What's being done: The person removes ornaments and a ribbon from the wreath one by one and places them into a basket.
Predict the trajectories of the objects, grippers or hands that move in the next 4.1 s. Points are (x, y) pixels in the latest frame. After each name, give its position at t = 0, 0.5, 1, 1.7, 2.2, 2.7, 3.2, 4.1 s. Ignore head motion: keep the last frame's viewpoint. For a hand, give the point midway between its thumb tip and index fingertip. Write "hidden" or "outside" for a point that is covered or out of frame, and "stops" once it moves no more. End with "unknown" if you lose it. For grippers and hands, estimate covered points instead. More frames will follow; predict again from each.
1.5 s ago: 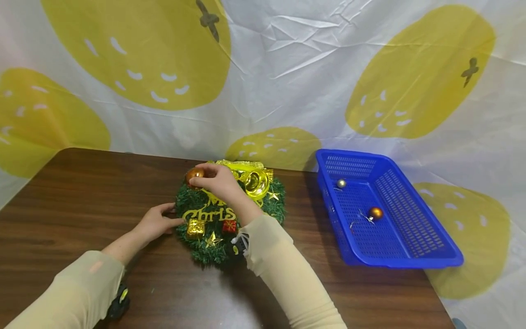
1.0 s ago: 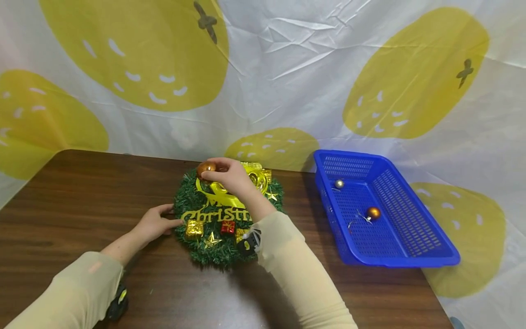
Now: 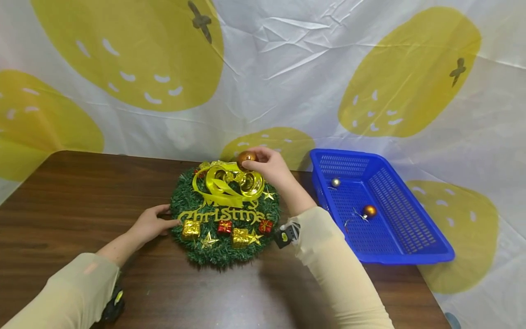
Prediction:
large bronze ball ornament: (247, 161) (272, 158) (306, 156) (336, 166) (343, 181) (340, 187) (354, 204) (354, 204)
right hand: (248, 158) (272, 154) (304, 153) (333, 162) (339, 178) (336, 185) (339, 173) (297, 157)

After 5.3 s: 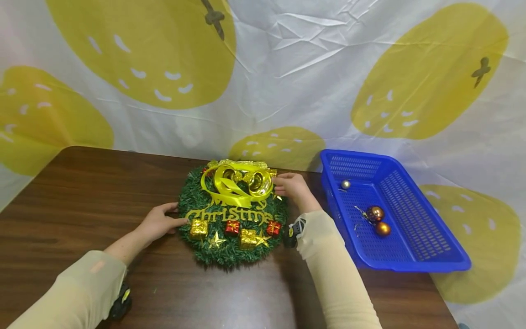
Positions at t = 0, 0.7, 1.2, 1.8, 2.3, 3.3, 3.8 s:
yellow satin ribbon: (234, 185) (235, 184) (240, 184) (246, 180) (252, 172) (284, 160) (301, 159)
right hand: (277, 177) (272, 184) (276, 182) (284, 166) (288, 156) (315, 140) (331, 142)

